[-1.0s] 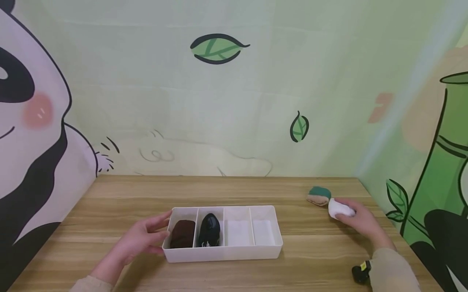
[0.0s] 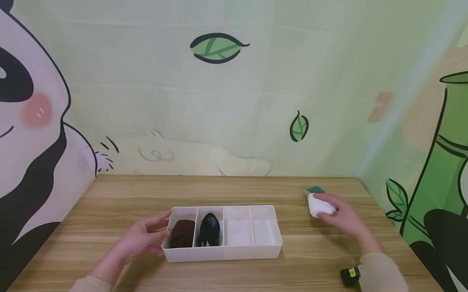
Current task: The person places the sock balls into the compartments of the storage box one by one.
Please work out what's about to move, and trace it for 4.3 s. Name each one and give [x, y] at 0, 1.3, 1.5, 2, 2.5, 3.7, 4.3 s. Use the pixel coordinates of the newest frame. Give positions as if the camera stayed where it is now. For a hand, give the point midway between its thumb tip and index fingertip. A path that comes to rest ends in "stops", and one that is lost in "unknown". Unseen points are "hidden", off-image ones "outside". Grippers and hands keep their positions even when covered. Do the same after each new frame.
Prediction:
white sock ball: [320, 206] [282, 203] [275, 205] [263, 210] [254, 215] [242, 224] [238, 234]
right hand: [307, 200] [272, 200] [267, 202] [256, 207] [247, 212] [236, 220] [236, 218]

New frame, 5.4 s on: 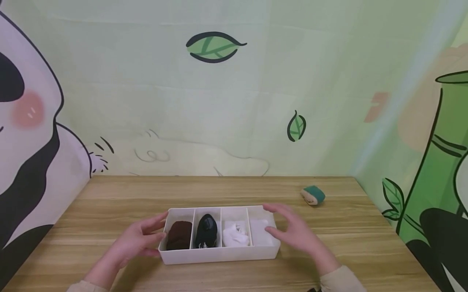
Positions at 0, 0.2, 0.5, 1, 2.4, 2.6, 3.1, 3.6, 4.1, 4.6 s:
right hand: [259, 212] [265, 212] [275, 210] [294, 197] [301, 190] [300, 190] stops

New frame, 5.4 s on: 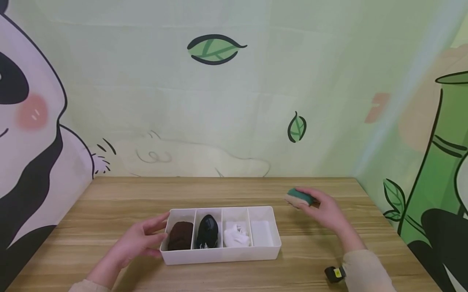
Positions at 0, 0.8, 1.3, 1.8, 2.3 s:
green and beige sock ball: [299, 198] [287, 206] [277, 211] [271, 216] [269, 218]
right hand: [290, 193] [279, 201] [271, 206] [265, 211] [262, 212]

